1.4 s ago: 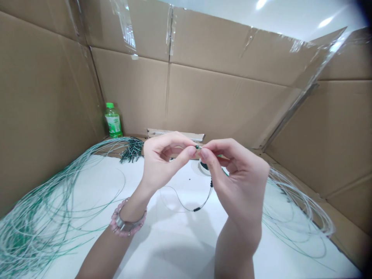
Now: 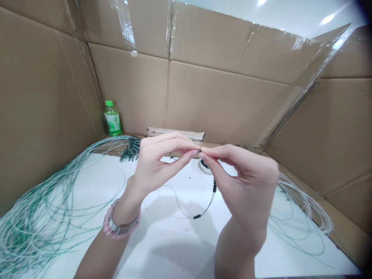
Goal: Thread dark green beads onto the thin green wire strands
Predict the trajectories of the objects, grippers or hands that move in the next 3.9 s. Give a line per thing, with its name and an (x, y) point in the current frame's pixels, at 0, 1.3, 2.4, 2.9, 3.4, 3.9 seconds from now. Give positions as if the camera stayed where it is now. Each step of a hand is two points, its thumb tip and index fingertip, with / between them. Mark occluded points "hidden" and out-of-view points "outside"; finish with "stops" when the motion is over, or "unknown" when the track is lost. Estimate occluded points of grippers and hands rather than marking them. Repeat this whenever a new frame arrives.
thin wire strand with dark beads: (212, 200) (206, 189) (207, 190) (209, 189) (212, 186) (214, 187)
left hand: (194, 154)/(203, 153) (189, 144)/(188, 146) (195, 147)/(194, 152) (196, 143)/(197, 147) unknown
right hand: (205, 156)/(200, 156) (199, 157)/(199, 158) (203, 152)/(200, 158) (205, 149)/(203, 156) (209, 146)/(207, 155) (212, 145)/(209, 151)

